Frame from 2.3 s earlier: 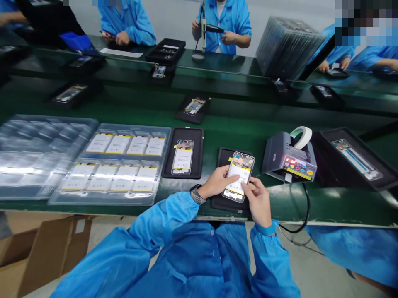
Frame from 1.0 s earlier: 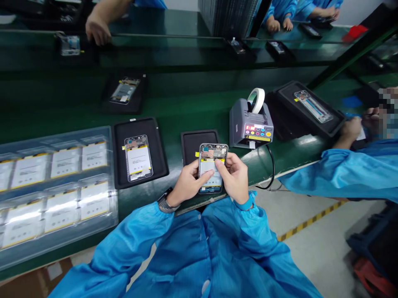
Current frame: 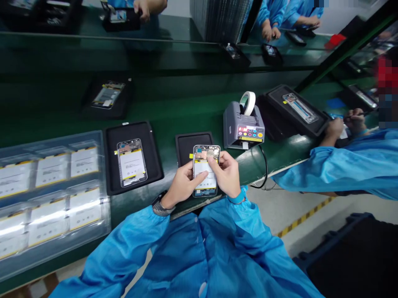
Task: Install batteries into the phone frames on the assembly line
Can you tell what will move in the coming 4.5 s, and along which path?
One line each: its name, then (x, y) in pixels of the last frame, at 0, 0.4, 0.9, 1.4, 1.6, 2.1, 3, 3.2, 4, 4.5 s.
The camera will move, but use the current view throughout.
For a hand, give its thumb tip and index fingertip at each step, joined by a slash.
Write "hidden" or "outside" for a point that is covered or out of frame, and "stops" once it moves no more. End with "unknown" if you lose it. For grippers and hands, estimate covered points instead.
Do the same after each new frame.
phone frame with white battery: (206, 171) (200, 165) (196, 164) (199, 163) (199, 164) (200, 162) (196, 161) (197, 161) (201, 163) (204, 168)
black tray: (195, 158) (195, 158) (195, 158) (195, 158) (195, 158) (195, 158) (195, 158) (195, 158) (195, 158) (201, 169)
small piece of white tape: (245, 146) (245, 146) (245, 146) (246, 147) (246, 147) (210, 172) (208, 172) (207, 172) hidden hidden
left hand: (210, 174)/(207, 166) (205, 166)/(200, 157) (201, 163)/(197, 155) (201, 163)/(197, 154) (200, 163)/(198, 155) (201, 163)/(201, 154) (201, 163)/(200, 154) (201, 163)/(200, 155) (202, 163)/(200, 155) (196, 166)/(190, 148)
right hand: (209, 157)/(212, 161) (249, 147)/(249, 154) (249, 144)/(250, 151) (245, 144)/(248, 152) (246, 145)/(250, 151) (211, 174)/(215, 178) (208, 174)/(211, 177) (208, 175)/(217, 177) (206, 171)/(207, 168) (294, 142)/(293, 150)

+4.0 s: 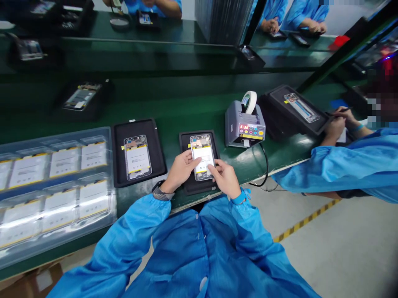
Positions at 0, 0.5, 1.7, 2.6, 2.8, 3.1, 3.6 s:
phone frame with white battery: (203, 156) (195, 161) (169, 97) (163, 90) stops
black tray: (199, 162) (199, 163) (172, 98) (164, 92) stops
black tray: (298, 109) (298, 109) (309, 111) (210, 166) (201, 167) stops
phone frame with blue strips: (301, 108) (301, 108) (313, 106) (208, 162) (203, 164) stops
left hand: (204, 158)/(202, 152) (198, 162)/(193, 144) (184, 113)/(174, 98) (50, 167)/(42, 173) (56, 205)/(55, 210) (10, 223)/outside outside
right hand: (207, 167)/(208, 165) (294, 140)/(293, 148) (323, 136)/(323, 140) (208, 200)/(214, 195) (210, 201)/(215, 206) (223, 197)/(224, 200) (231, 190)/(230, 191)

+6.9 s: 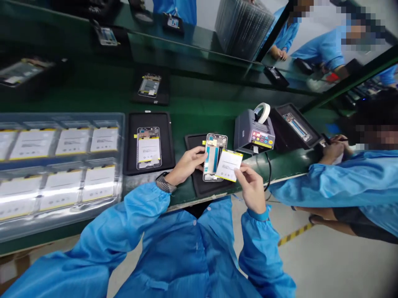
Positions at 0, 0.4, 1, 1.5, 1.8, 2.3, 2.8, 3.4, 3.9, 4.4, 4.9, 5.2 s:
phone frame with blue strips: (215, 157) (215, 158) (215, 160) (217, 166) (219, 166) (219, 167) (219, 168) (213, 164) (207, 157) (202, 156) (205, 154) (204, 153)
white battery with yellow edges: (229, 165) (216, 160) (216, 163) (217, 168) (218, 169) (219, 169) (218, 170) (214, 167) (207, 160) (202, 159) (206, 157) (205, 156)
small piece of white tape: (256, 149) (256, 149) (256, 149) (256, 149) (256, 149) (256, 149) (256, 149) (256, 149) (256, 149) (254, 150) (223, 170) (210, 168)
left hand: (211, 155)/(211, 153) (211, 155)/(210, 154) (215, 161)/(211, 156) (219, 166)/(212, 161) (219, 168)/(213, 164) (220, 170)/(214, 163) (220, 170)/(214, 164) (216, 164)/(209, 158) (209, 156)/(202, 151) (207, 154)/(200, 152) (208, 153)/(200, 149) (208, 152)/(199, 149)
right hand: (236, 171)/(235, 175) (223, 165)/(223, 171) (221, 164)/(223, 164) (223, 158)/(223, 157) (223, 159)/(223, 158) (223, 159)/(223, 158) (222, 159)/(223, 160) (228, 152)/(225, 156) (261, 148)/(261, 157) (257, 150)/(258, 156) (226, 170)/(225, 174) (212, 167)/(212, 173)

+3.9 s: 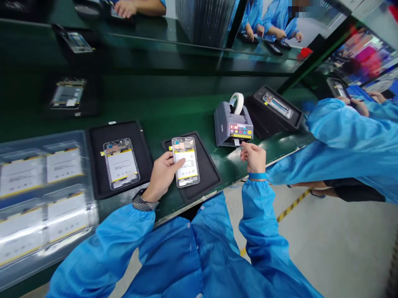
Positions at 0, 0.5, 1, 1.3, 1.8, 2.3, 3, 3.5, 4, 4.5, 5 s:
black tray: (193, 166) (193, 166) (193, 166) (193, 166) (193, 166) (193, 166) (193, 166) (193, 166) (188, 167) (169, 133) (136, 87)
phone frame with blue strips: (185, 161) (170, 166) (180, 160) (179, 161) (177, 161) (177, 161) (180, 162) (180, 162) (188, 162) (168, 128) (136, 83)
white battery with yellow edges: (186, 165) (172, 169) (181, 163) (180, 164) (178, 164) (179, 164) (181, 164) (182, 165) (190, 164) (170, 131) (138, 86)
small piece of white tape: (237, 142) (234, 143) (205, 171) (193, 172) (192, 171) (192, 170) hidden hidden hidden hidden hidden
left hand: (187, 160)/(181, 155) (185, 159)/(179, 157) (185, 157)/(178, 154) (186, 157)/(178, 154) (185, 157)/(178, 154) (185, 157)/(179, 153) (187, 158)/(181, 153) (187, 158)/(181, 153) (180, 159)/(179, 164) (168, 150)/(169, 153) (165, 149)/(166, 153)
right hand: (240, 140)/(242, 148) (237, 142)/(240, 149) (208, 170)/(209, 174) (194, 171)/(196, 175) (192, 171)/(196, 174) (192, 172)/(201, 176) (196, 164)/(195, 173) (200, 162)/(195, 170) (193, 186)/(209, 159) (177, 162)/(182, 137) (164, 122)/(166, 117)

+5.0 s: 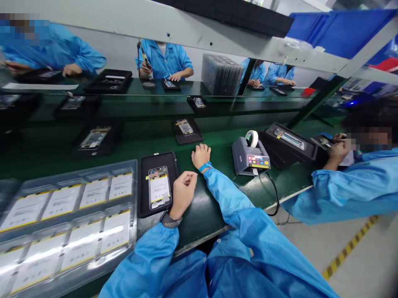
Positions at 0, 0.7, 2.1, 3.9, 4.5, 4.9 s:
white battery with yellow edges: hidden hidden outside hidden (222, 184) (213, 184)
left hand: (198, 175)/(198, 178) (212, 184)/(210, 188) (99, 238)/(98, 236) unknown
right hand: (194, 153)/(195, 149) (321, 154)/(318, 157) (220, 228)/(217, 231) (238, 216)/(235, 220) (223, 181)/(228, 183) (216, 185)/(221, 183)

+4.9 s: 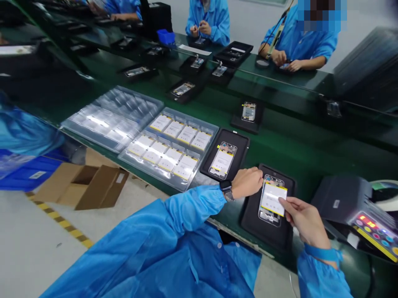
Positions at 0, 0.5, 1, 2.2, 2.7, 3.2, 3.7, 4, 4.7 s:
phone frame with blue strips: (272, 199) (270, 200) (275, 200) (289, 199) (289, 206) (293, 213) (289, 213) (291, 214) (279, 201)
white battery with yellow edges: (274, 199) (287, 201) (295, 208) (296, 204) (297, 213) (305, 220) (302, 219) (306, 221) (292, 210)
left hand: (263, 179)/(262, 182) (270, 199)/(270, 195) (276, 200)/(271, 202) (296, 205)/(285, 191) (297, 212)/(290, 200) (303, 220)/(292, 208) (299, 220)/(290, 207) (301, 220)/(293, 207) (293, 207)/(282, 193)
right hand: (276, 201)/(280, 204) (292, 203)/(294, 205) (300, 211)/(293, 209) (298, 206)/(311, 205) (306, 208)/(302, 204) (312, 210)/(309, 212) (311, 207)/(306, 215) (314, 208)/(306, 212) (370, 244)/(364, 258)

